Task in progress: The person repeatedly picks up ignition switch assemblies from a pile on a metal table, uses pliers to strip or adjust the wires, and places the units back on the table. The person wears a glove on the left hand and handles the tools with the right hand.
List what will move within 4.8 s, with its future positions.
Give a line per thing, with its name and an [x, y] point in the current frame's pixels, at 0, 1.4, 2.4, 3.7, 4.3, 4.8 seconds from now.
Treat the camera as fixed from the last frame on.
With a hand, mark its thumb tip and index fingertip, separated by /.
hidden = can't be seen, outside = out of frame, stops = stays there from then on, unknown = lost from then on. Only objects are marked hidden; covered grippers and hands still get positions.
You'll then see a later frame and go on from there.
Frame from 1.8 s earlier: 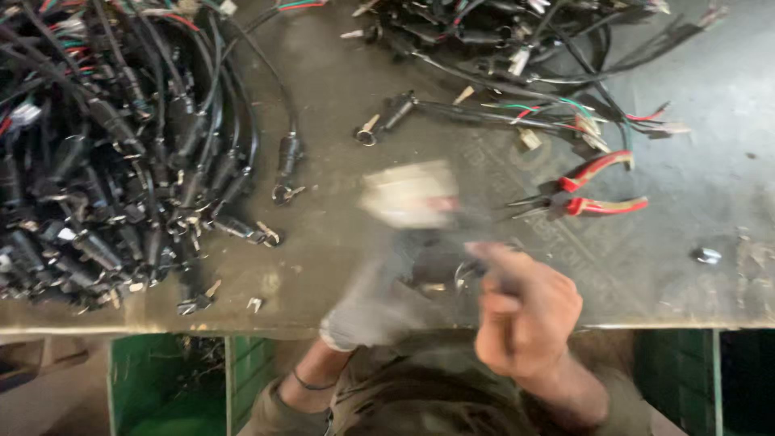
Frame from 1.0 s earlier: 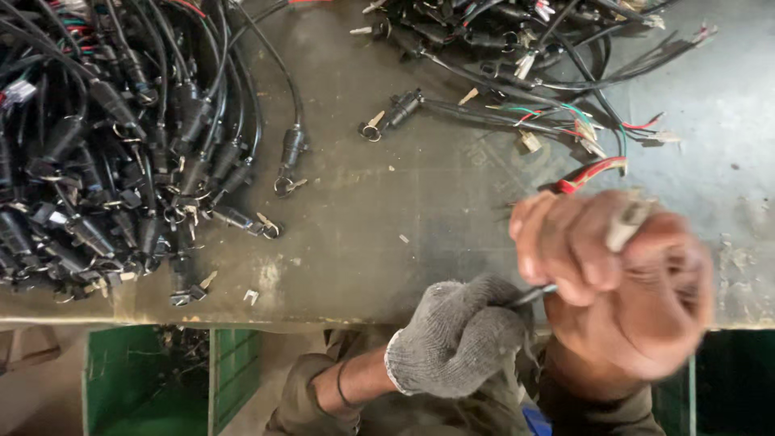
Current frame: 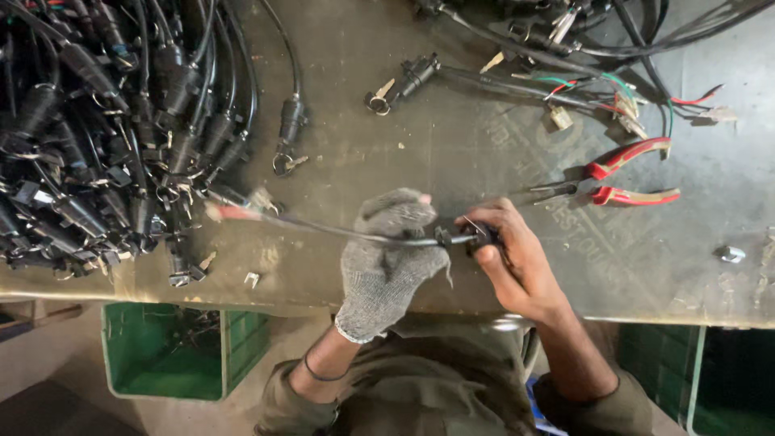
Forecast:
red and yellow long-nose pliers: [596, 185] [596, 185] [596, 185] [494, 238] [482, 245] [490, 256]
black ignition switch with cable: [475, 235] [460, 224] [473, 225] [455, 257] [448, 238] [450, 275]
left hand: [442, 260]/[422, 223] [442, 250]/[434, 215] [478, 247]/[479, 235] [480, 287]/[471, 202] [443, 245]/[451, 206] [465, 302]/[479, 225]
right hand: [474, 247]/[467, 218] [454, 233]/[440, 225] [484, 236]/[477, 220] [493, 244]/[502, 218] [479, 255]/[494, 241] [473, 256]/[480, 230]

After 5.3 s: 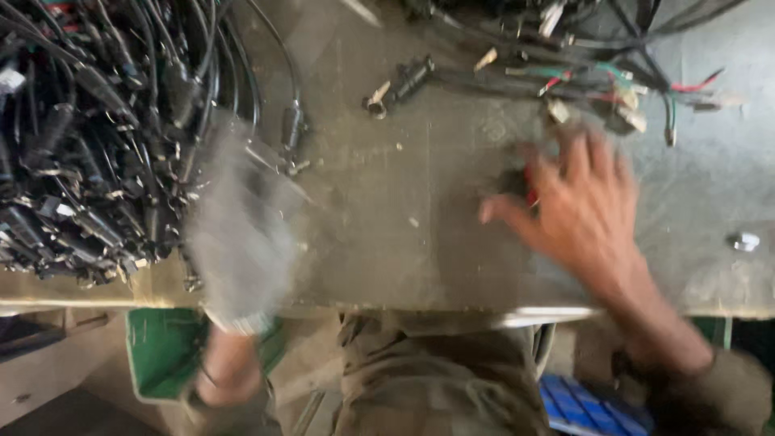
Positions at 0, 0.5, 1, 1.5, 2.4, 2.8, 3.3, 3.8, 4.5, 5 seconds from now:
red and yellow long-nose pliers: [533, 188] [537, 184] [540, 180] [553, 201] [513, 253] [503, 242] [538, 143] [538, 143] [499, 230] [495, 240]
black ignition switch with cable: [252, 182] [264, 143] stops
black ignition switch with cable: [412, 80] [443, 201] [488, 351] [417, 236] [467, 275] [464, 259] hidden hidden hidden hidden
black ignition switch with cable: hidden hidden hidden hidden hidden hidden hidden [395, 207] [435, 249] [446, 260]
left hand: [291, 154]/[244, 107] [430, 188]/[439, 198] [501, 358]/[507, 350] [445, 261]/[416, 191] [490, 300]/[498, 220] [474, 282]/[471, 214] [295, 177]/[209, 126] [440, 240]/[393, 169] [462, 274]/[435, 196] [463, 285]/[469, 215]
right hand: [493, 199]/[534, 139] [504, 197]/[486, 187] [698, 167]/[741, 160] [526, 211]/[564, 184] [487, 244]/[508, 223] [486, 240]/[488, 221] [462, 68]/[478, 42] [523, 144]/[582, 103] [487, 236]/[483, 213] [481, 246]/[480, 212]

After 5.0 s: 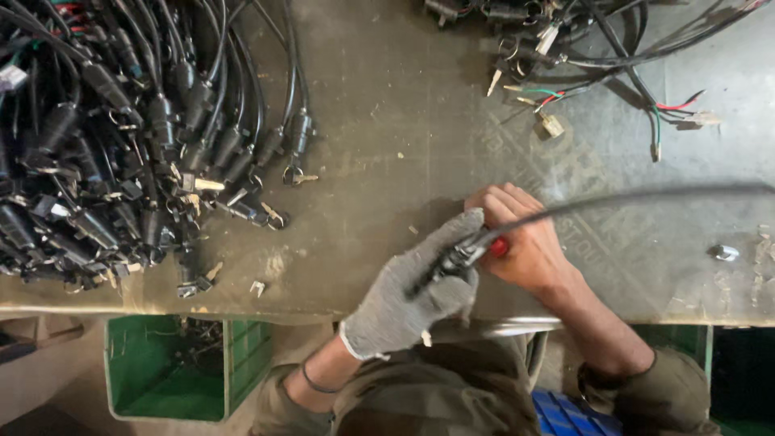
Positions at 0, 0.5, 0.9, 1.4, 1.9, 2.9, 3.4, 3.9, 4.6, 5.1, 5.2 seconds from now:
red and yellow long-nose pliers: [496, 246] [507, 187] [509, 188] [514, 190] [506, 234] [500, 184] stops
black ignition switch with cable: [451, 264] [238, 186] hidden hidden hidden hidden hidden hidden hidden hidden hidden
black ignition switch with cable: hidden hidden [515, 112] [357, 214] [451, 246] hidden hidden hidden hidden hidden hidden
black ignition switch with cable: hidden hidden hidden hidden hidden hidden [634, 143] [531, 192] [418, 271] [396, 257] [397, 252]
black ignition switch with cable: hidden hidden hidden hidden hidden hidden [640, 196] [510, 255] [519, 243] stops
left hand: [467, 288]/[473, 221] [252, 182]/[216, 144] [437, 221]/[427, 166] [383, 228]/[367, 187] [469, 264]/[453, 194] [197, 150]/[88, 116] [493, 244]/[483, 173] [538, 239]/[499, 132] [426, 280]/[432, 255] [411, 277]/[408, 229] [408, 280]/[403, 223]
right hand: [480, 253]/[480, 219] [496, 204]/[514, 157] [605, 112]/[576, 114] [503, 217]/[531, 168] [493, 238]/[495, 217] [572, 121]/[572, 88] outside outside/[657, 16] [609, 79]/[589, 69] [585, 87]/[566, 92] [596, 77]/[581, 78]

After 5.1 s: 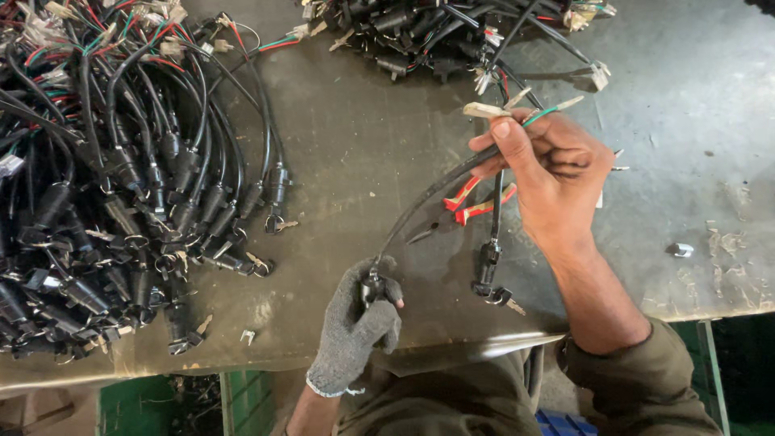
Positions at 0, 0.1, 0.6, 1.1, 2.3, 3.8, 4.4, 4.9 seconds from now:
red and yellow long-nose pliers: [459, 211] [459, 211] [459, 211] [459, 211] [450, 257] [459, 213] [530, 212] [477, 260]
black ignition switch with cable: [488, 263] [488, 263] [488, 263] [418, 264] [412, 261] [235, 181] stops
black ignition switch with cable: hidden hidden hidden hidden hidden [438, 268] [399, 268] [424, 289]
left hand: [391, 307]/[386, 261] [388, 309]/[379, 256] [435, 293]/[416, 249] [451, 267]/[429, 236] [419, 279]/[387, 222] [462, 291]/[453, 237] [420, 281]/[395, 224] [436, 309]/[428, 240]
right hand: [508, 122]/[495, 127] [517, 113]/[507, 114] [523, 147]/[552, 151] [474, 204]/[476, 169] [444, 265]/[452, 248] [447, 195]/[440, 184] [479, 235]/[482, 224] [456, 264]/[470, 245]

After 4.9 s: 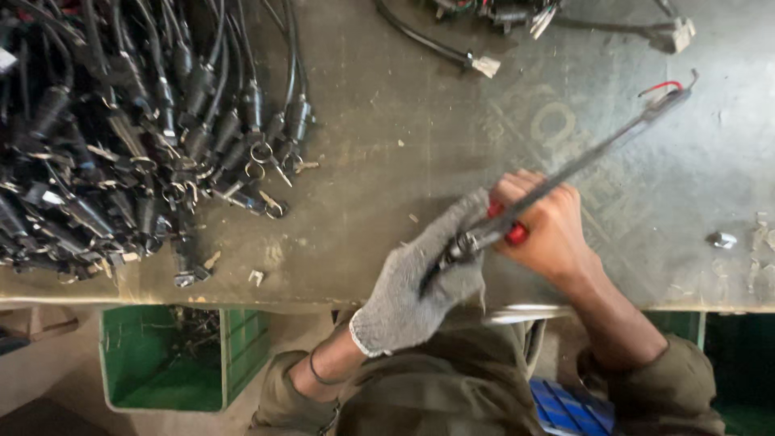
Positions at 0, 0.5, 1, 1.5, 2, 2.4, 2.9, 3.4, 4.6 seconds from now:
red and yellow long-nose pliers: [506, 226] [492, 173] [509, 144] stops
black ignition switch with cable: [455, 251] [312, 221] hidden hidden hidden hidden hidden hidden hidden
black ignition switch with cable: [424, 40] [424, 40] [429, 28] [490, 226] [475, 243] [468, 260] [559, 314] [455, 209] [470, 230]
left hand: [465, 273]/[468, 198] [352, 199]/[299, 152] [371, 164]/[310, 100] [470, 255]/[473, 236] [425, 184]/[463, 189] [465, 256]/[476, 258] [528, 330]/[543, 305] [435, 205]/[437, 176] [456, 243]/[444, 218]
right hand: [484, 228]/[503, 211] [456, 194]/[493, 139] [434, 62]/[438, 46] [507, 195]/[508, 187] [460, 272]/[467, 268] [539, 273]/[538, 235] outside/[774, 318] [443, 225]/[447, 199] [466, 243]/[464, 209]

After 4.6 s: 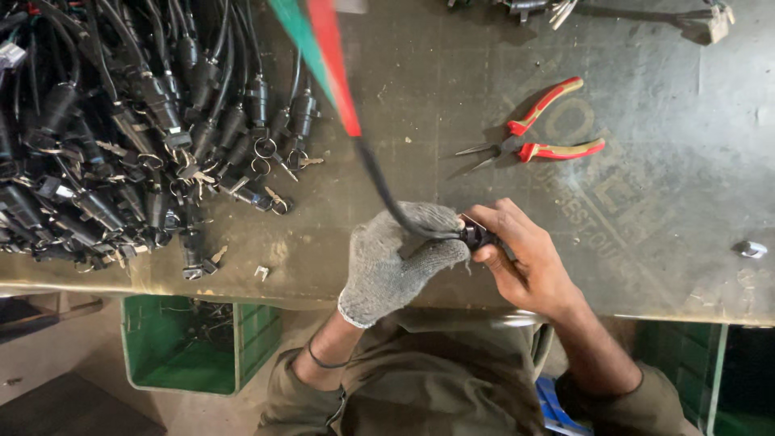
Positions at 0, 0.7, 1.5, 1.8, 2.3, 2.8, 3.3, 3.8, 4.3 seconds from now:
red and yellow long-nose pliers: [522, 143] [522, 143] [522, 143] [522, 143] [529, 155] [490, 227] [491, 226] [482, 235] [488, 254]
black ignition switch with cable: [476, 235] [473, 228] [482, 299] [470, 214] [430, 208] [455, 246] [444, 240] [445, 231] [448, 269]
left hand: [461, 248]/[449, 222] [459, 236]/[440, 187] [466, 306]/[476, 282] [462, 230]/[469, 205] [424, 217]/[440, 193] [443, 246]/[452, 202] [467, 266]/[446, 181] [438, 244]/[435, 194] [459, 287]/[463, 209]
right hand: [472, 248]/[471, 212] [469, 245]/[469, 218] [486, 297]/[468, 286] [485, 223]/[482, 222] [512, 170]/[536, 136] [487, 226]/[492, 203] [483, 232]/[487, 204] [475, 240]/[489, 224] [464, 242]/[473, 210]

